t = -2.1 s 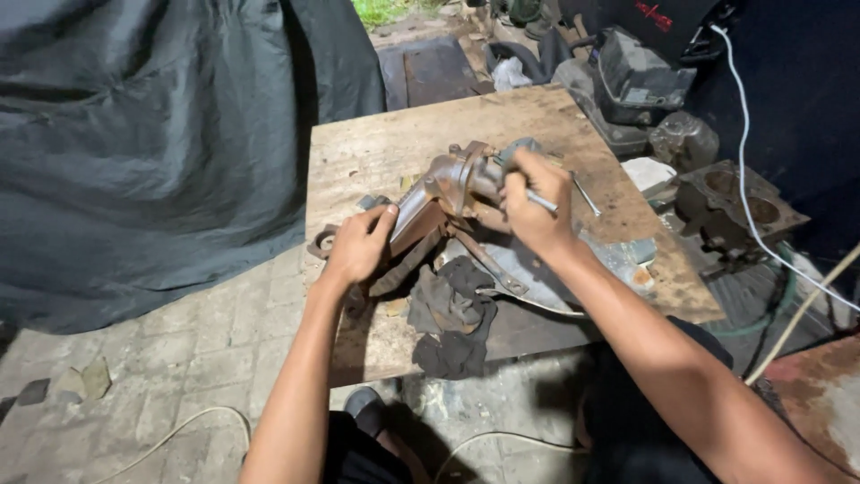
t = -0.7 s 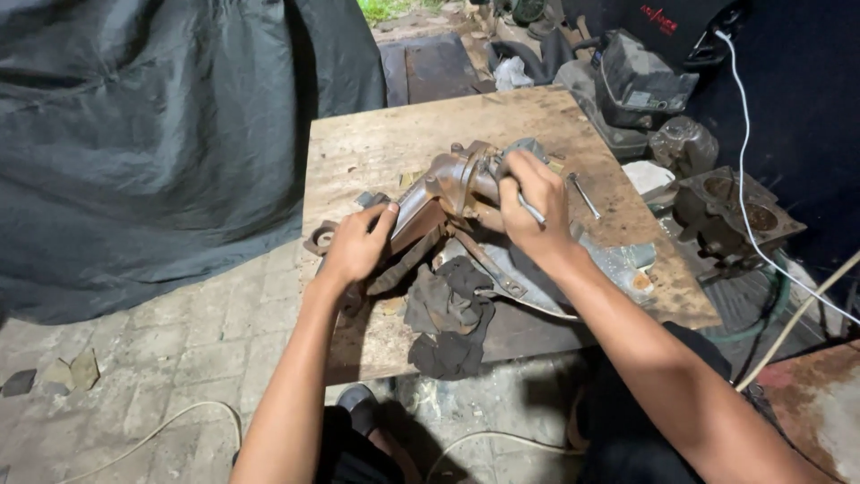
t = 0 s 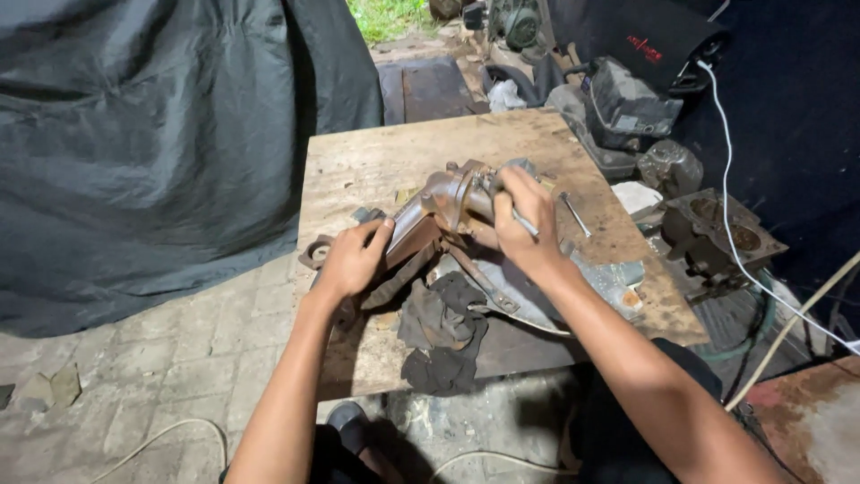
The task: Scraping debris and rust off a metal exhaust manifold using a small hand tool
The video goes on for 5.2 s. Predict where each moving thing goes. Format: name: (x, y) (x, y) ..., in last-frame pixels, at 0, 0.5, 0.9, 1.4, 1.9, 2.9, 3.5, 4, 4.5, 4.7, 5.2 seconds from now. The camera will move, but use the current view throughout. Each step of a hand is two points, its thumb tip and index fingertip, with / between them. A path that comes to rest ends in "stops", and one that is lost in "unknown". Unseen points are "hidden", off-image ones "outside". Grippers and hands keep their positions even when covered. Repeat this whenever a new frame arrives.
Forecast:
thin metal scraping tool: (515, 214) (525, 215) (535, 195) (584, 162) (518, 200) (524, 197) (515, 205) (522, 196) (509, 210) (513, 203) (508, 220)
left hand: (392, 220)/(396, 236) (389, 220)/(394, 238) (393, 221)/(396, 244) (392, 222)/(396, 241) (396, 232)/(390, 248) (404, 236)/(392, 236) stops
right hand: (504, 194)/(495, 198) (508, 199)/(493, 206) (520, 182)/(503, 184) (576, 144)/(579, 133) (504, 182)/(489, 184) (517, 180)/(501, 189) (503, 187)/(490, 202) (511, 182)/(492, 190) (498, 190)/(488, 201) (504, 183)/(495, 191) (495, 200)/(482, 197)

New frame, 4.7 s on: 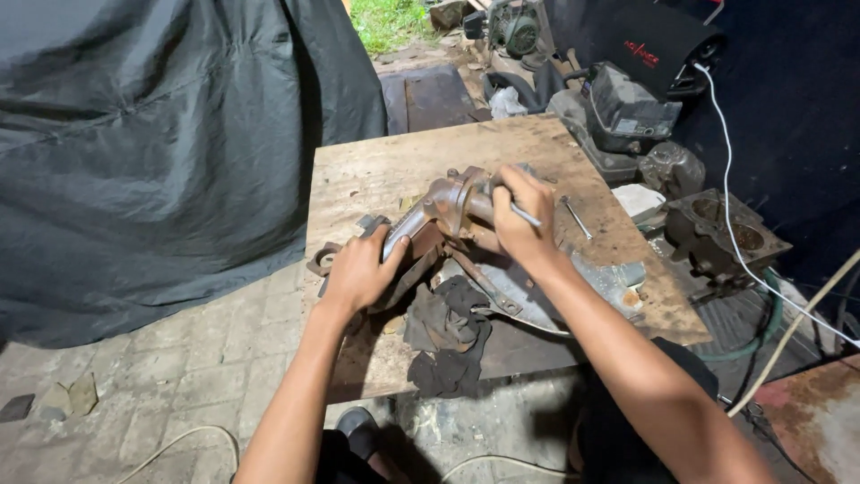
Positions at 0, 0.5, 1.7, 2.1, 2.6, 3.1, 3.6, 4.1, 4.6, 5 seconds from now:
thin metal scraping tool: (512, 207) (508, 224) (513, 182) (516, 187) (520, 201) (521, 202) (511, 231) (513, 223) (518, 205) (516, 213)
right hand: (503, 187)/(494, 196) (495, 204)/(483, 201) (493, 175)/(477, 168) (487, 176)/(484, 172) (496, 187)/(496, 185) (500, 196)/(501, 192) (484, 221)/(491, 217) (483, 213)/(491, 208) (493, 193)/(499, 188) (489, 201)/(495, 195)

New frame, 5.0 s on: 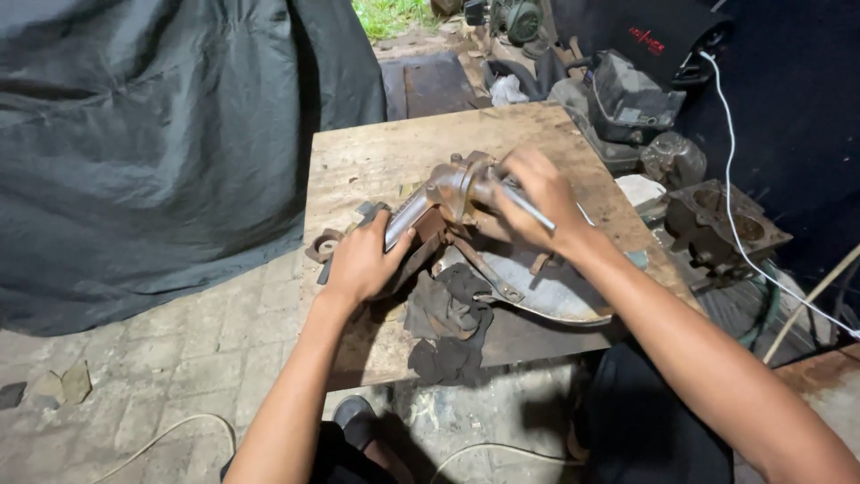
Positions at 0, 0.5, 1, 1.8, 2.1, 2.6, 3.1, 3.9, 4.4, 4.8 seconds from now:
right hand: (493, 188)/(499, 182) (483, 206)/(491, 202) (496, 182)/(503, 178) (499, 180)/(505, 175) (500, 174)/(504, 170) (487, 197)/(492, 191) (487, 197)/(493, 191) (479, 200)/(487, 196) (486, 194)/(491, 188) (483, 201)/(490, 196)

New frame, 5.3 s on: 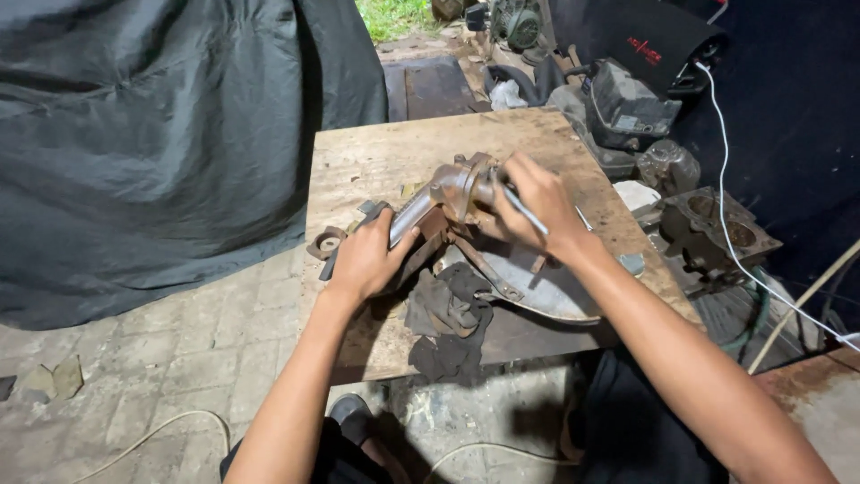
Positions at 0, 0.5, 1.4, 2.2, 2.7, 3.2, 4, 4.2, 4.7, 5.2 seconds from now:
thin metal scraping tool: (520, 206) (518, 221) (518, 206) (518, 195) (514, 220) (505, 224) (523, 200) (515, 220) (524, 192) (516, 215)
right hand: (492, 193)/(499, 185) (487, 208)/(493, 206) (486, 191)/(493, 187) (492, 180)/(503, 179) (484, 209)/(490, 201) (476, 211)/(478, 205) (494, 187)/(501, 182) (487, 211)/(491, 204) (497, 178)/(504, 173) (483, 199)/(489, 197)

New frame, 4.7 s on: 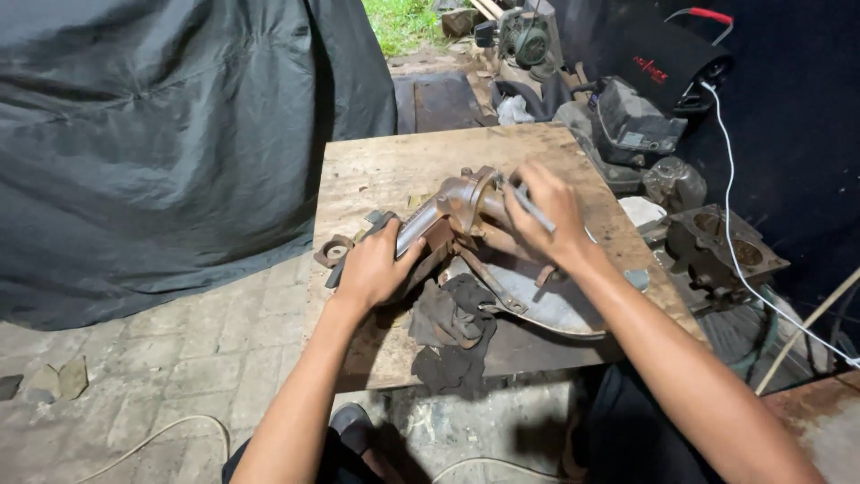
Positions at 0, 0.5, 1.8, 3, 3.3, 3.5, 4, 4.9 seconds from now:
thin metal scraping tool: (529, 206) (521, 228) (523, 221) (527, 207) (525, 215) (521, 231) (542, 200) (535, 206)
right hand: (503, 191)/(510, 186) (489, 211)/(494, 210) (492, 208)/(499, 207) (501, 193)/(508, 190) (493, 202)/(500, 199) (488, 224)/(494, 219) (514, 184)/(515, 173) (501, 200)/(497, 200)

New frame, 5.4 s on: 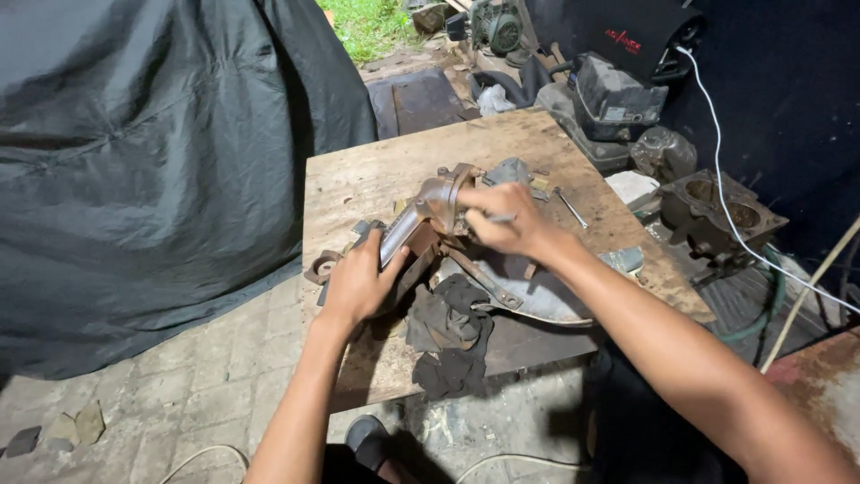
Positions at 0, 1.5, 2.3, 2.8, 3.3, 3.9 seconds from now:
thin metal scraping tool: (492, 216) (507, 202) (506, 195) (497, 211) (497, 213) (504, 204)
right hand: (476, 216)/(457, 216) (483, 192)/(469, 202) (483, 184)/(467, 187) (474, 202)/(457, 204) (475, 209)/(455, 214) (479, 192)/(472, 213)

